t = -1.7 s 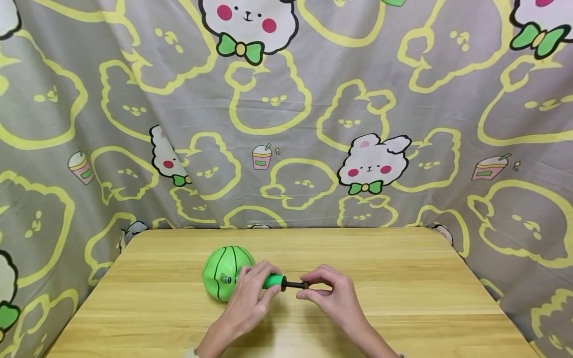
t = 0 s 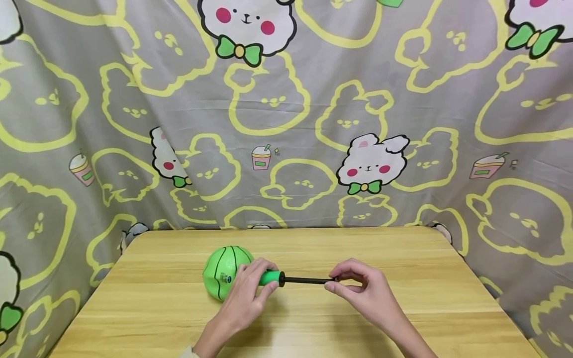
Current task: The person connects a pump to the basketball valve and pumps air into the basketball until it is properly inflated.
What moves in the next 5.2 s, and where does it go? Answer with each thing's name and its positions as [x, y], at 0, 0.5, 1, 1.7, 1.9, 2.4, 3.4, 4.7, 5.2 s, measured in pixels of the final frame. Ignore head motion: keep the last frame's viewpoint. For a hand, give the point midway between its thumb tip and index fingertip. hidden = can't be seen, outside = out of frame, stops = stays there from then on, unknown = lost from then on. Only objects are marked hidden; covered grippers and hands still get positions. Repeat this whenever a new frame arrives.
right hand: [330, 283] [331, 282] [317, 288] [291, 285] [291, 286] [306, 287] [330, 285] [290, 285] [304, 285]

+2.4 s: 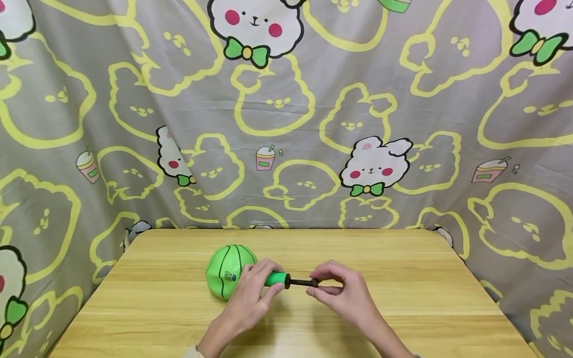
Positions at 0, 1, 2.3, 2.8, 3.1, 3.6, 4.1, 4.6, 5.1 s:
right hand: [309, 287] [333, 286] [293, 285] [307, 285] [321, 284] [336, 284] [323, 289] [307, 289] [297, 289]

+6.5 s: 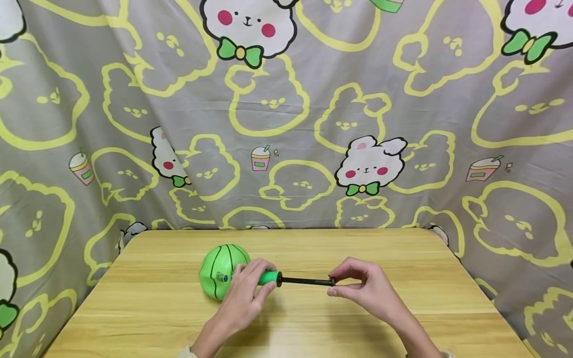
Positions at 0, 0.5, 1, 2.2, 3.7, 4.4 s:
right hand: [331, 287] [315, 291] [303, 291] [312, 290] [294, 289] [299, 286]

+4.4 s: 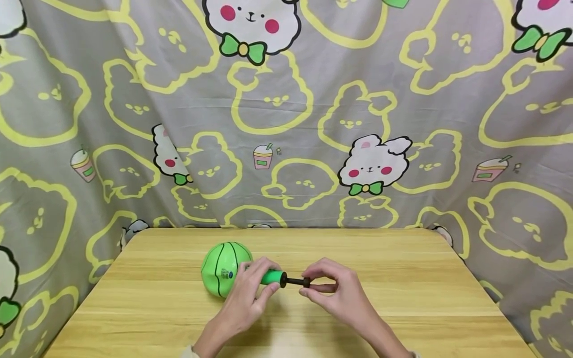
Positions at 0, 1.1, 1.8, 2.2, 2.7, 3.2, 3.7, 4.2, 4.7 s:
right hand: [301, 287] [329, 283] [309, 288] [297, 291] [296, 287] [308, 284] [324, 280] [328, 281] [314, 282]

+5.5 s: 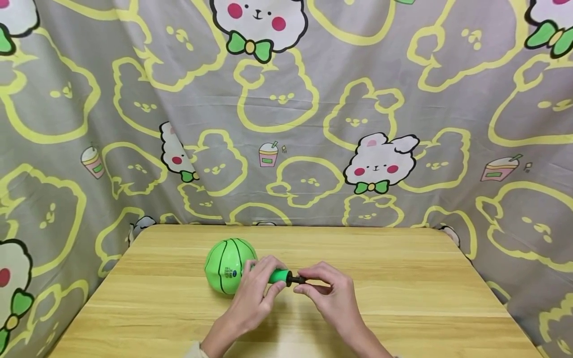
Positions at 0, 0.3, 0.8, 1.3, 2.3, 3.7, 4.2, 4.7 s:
right hand: [297, 284] [298, 284] [315, 279] [334, 278] [308, 281] [317, 286] [333, 287] [331, 286]

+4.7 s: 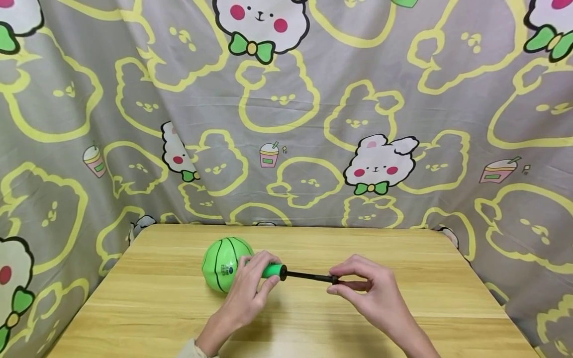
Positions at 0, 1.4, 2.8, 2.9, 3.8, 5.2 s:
right hand: [331, 286] [297, 283] [327, 280] [325, 280] [298, 286] [334, 282]

